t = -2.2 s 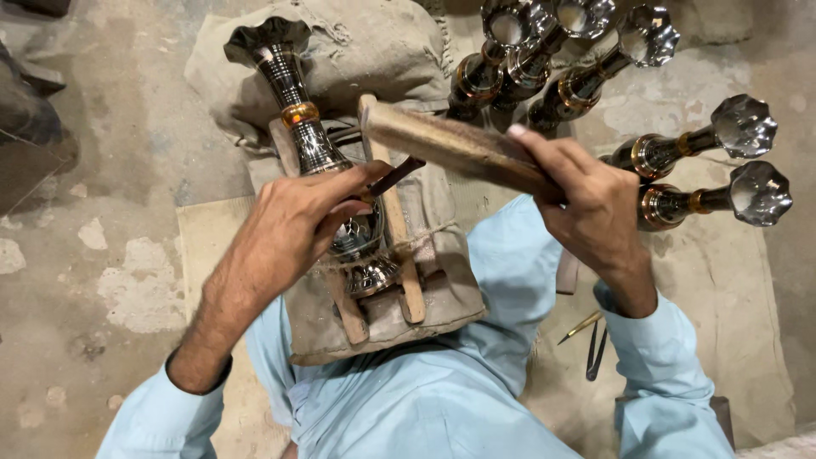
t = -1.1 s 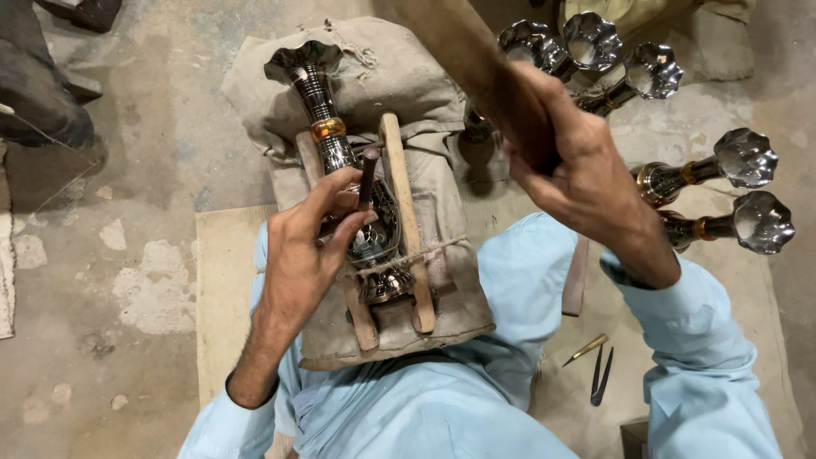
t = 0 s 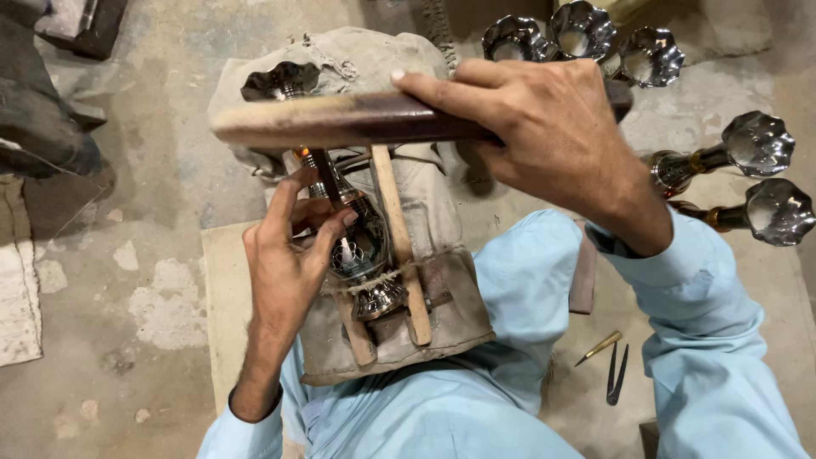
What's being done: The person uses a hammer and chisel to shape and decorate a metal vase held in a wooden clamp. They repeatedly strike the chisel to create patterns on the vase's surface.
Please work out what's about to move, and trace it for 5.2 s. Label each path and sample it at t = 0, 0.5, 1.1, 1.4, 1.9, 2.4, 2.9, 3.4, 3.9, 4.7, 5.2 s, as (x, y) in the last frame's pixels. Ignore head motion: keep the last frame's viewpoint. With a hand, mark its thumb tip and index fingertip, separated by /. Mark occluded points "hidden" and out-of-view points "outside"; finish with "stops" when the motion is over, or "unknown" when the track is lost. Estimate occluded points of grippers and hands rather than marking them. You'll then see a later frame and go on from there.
wooden mallet stick: (414, 117) (397, 133) (498, 173) (451, 216) (508, 245) (565, 191) (512, 114) (496, 69) (425, 105) (468, 119) (447, 30)
dark metal chisel: (328, 179) (351, 183) (391, 199) (404, 203) (418, 235) (414, 216) (378, 187) (352, 180) (344, 185) (320, 182) (306, 178)
left hand: (340, 214)/(316, 170) (350, 219)/(341, 173) (366, 237)/(380, 191) (379, 237)/(401, 196) (376, 243)/(421, 220) (375, 238)/(413, 201) (365, 224)/(371, 174) (352, 223)/(339, 172) (348, 221)/(330, 175) (344, 215)/(316, 176) (339, 210)/(299, 171)
right hand: (462, 128)/(399, 71) (470, 154)/(439, 94) (513, 225)/(508, 162) (493, 258)/(474, 210) (508, 270)/(525, 243) (505, 244)/(529, 197) (504, 183)/(498, 132) (494, 142)/(487, 38) (504, 112)/(469, 53) (521, 137)/(469, 80) (470, 77)/(437, 32)

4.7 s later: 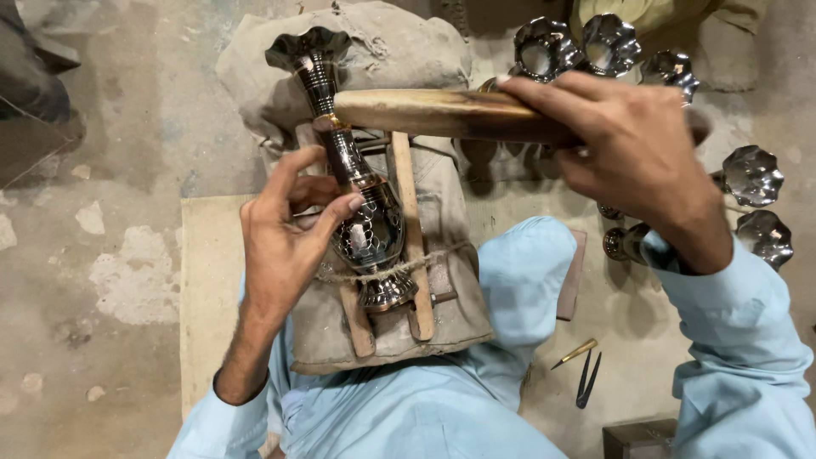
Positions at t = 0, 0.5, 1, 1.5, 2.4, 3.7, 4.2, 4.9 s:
wooden mallet stick: (497, 116) (503, 20) (506, 23) (539, 100) (515, 167) (468, 78) (475, 54) (487, 16)
dark metal chisel: (335, 159) (322, 153) (337, 150) (371, 157) (418, 187) (342, 170) (319, 158) (343, 148)
left hand: (356, 198)/(333, 152) (353, 192)/(314, 144) (359, 194)/(329, 148) (370, 204)/(362, 148) (383, 213)/(413, 171) (365, 204)/(338, 164) (355, 195)/(314, 152) (365, 192)/(337, 144)
right hand: (545, 143)/(508, 77) (514, 74)/(492, 19) (518, 89)/(465, 42) (546, 148)/(514, 87) (533, 191)/(535, 145) (544, 89)/(461, 30) unknown

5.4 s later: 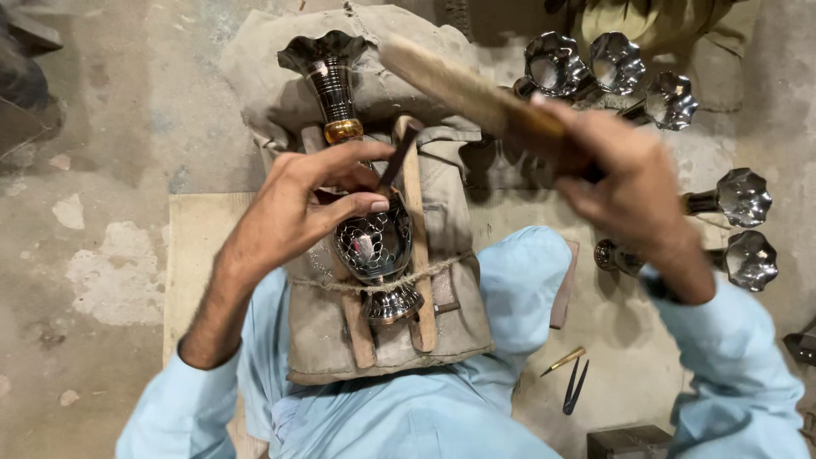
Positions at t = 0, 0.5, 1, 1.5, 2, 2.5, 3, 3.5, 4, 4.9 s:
wooden mallet stick: (504, 112) (523, 181) (558, 153) (608, 98) (574, 7) (456, 9) outside outside outside outside
dark metal chisel: (396, 159) (428, 195) (431, 195) (425, 170) (368, 141) (322, 150) (327, 153) (353, 152) (329, 154) (360, 154)
left hand: (382, 203)/(391, 146) (388, 221)/(428, 181) (399, 221)/(430, 179) (396, 206)/(413, 153) (382, 187)/(357, 126) (364, 182)/(324, 138) (365, 184)/(326, 140) (374, 187)/(351, 123) (368, 186)/(333, 140) (375, 195)/(352, 134)
right hand: (549, 165)/(536, 104) (562, 199)/(572, 163) (566, 180)/(584, 144) (586, 156)/(597, 98) (573, 43)/(550, 8) (563, 31)/outside (537, 2)/outside (570, 23)/outside unknown

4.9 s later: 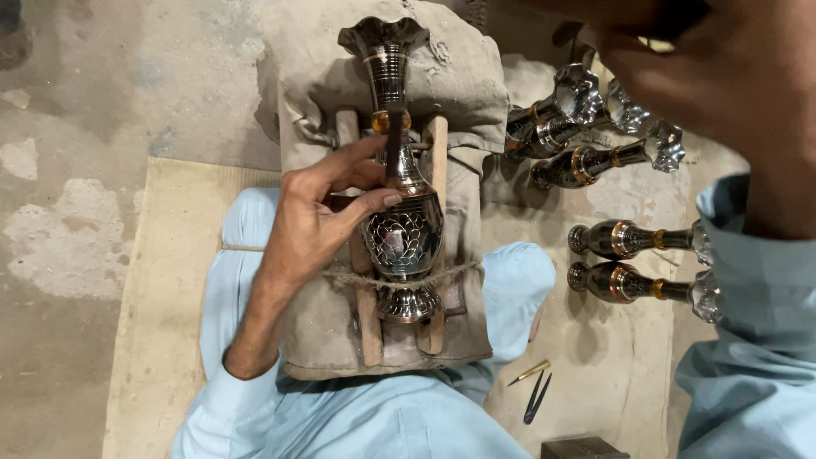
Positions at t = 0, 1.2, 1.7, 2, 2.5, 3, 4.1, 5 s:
wooden mallet stick: (637, 15) outside (637, 219) (575, 234) (518, 197) (502, 194) (491, 184) (505, 211)
dark metal chisel: (393, 150) (354, 138) (393, 121) (449, 156) (464, 170) (454, 164) (445, 151) (464, 179)
left hand: (401, 195)/(388, 130) (389, 183)/(356, 128) (402, 182)/(384, 121) (433, 198)/(445, 143) (438, 197)/(462, 157) (430, 195)/(451, 155) (428, 190)/(440, 144) (432, 204)/(462, 171)
right hand: (608, 52)/(606, 36) (590, 50)/outside (526, 283)/(547, 246) (496, 281)/(507, 264) (502, 252)/(527, 215) (501, 251)/(519, 199) (509, 247)/(518, 186) (491, 262)/(522, 219)

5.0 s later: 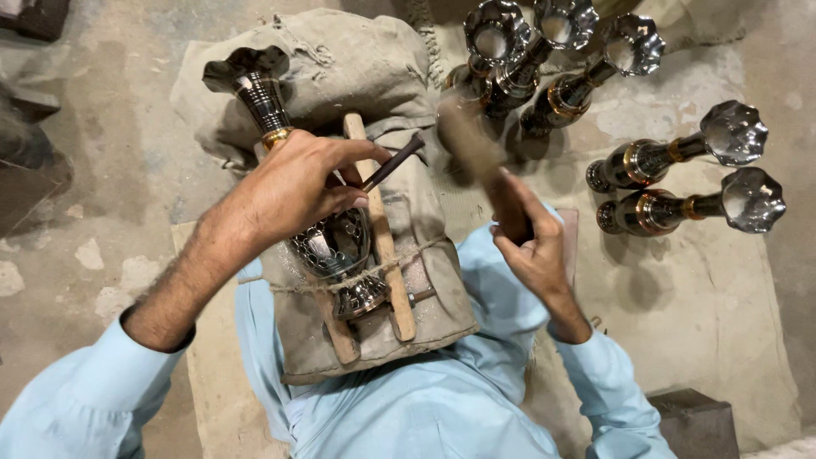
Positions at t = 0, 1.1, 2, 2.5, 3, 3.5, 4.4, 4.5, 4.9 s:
wooden mallet stick: (488, 172) (511, 230) (492, 120) (430, 67) (387, 40) (435, 99) (495, 138) (495, 150) (520, 160)
dark metal chisel: (391, 164) (407, 205) (362, 145) (322, 139) (308, 135) (330, 142) (371, 154) (376, 154) (385, 173)
left hand: (367, 201)/(386, 158) (368, 216)/(400, 189) (349, 187)/(352, 137) (334, 180)/(314, 128) (332, 184)/(299, 136) (339, 187)/(321, 132) (355, 195)/(362, 147) (355, 194)/(366, 145) (355, 202)/(377, 157)
right hand: (494, 230)/(507, 174) (488, 251)/(510, 221) (514, 171)/(506, 109) (499, 93)/(454, 28) (483, 70)/(404, 8) (496, 148)/(463, 81) (497, 188)/(497, 126) (495, 193)/(500, 137) (495, 220)/(504, 185)

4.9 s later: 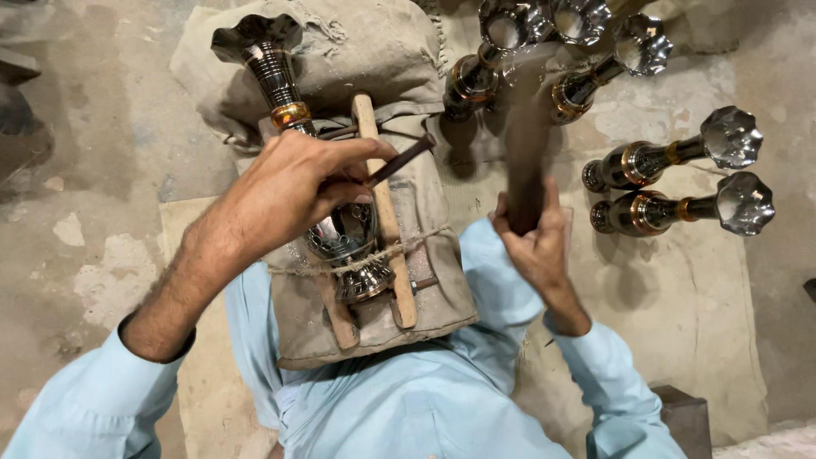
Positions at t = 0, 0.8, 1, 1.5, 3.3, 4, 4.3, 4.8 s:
wooden mallet stick: (527, 159) (552, 187) (571, 220) (532, 166) (234, 18) (442, 105) (508, 56) (509, 66)
dark metal chisel: (399, 162) (412, 192) (416, 211) (397, 165) (277, 161) (346, 128) (355, 129) (361, 133)
left hand: (365, 190)/(393, 145) (372, 205)/(409, 176) (365, 210)/(411, 187) (367, 193)/(390, 150) (325, 187)/(281, 162) (353, 180)/(334, 124) (359, 180)/(347, 124) (358, 183)/(349, 129)
right hand: (497, 218)/(510, 183) (498, 231)/(521, 209) (503, 235)/(520, 215) (517, 205)/(531, 169) (380, 34)/outside (502, 119)/(468, 70) (506, 114)/(497, 49) (515, 126)/(495, 67)

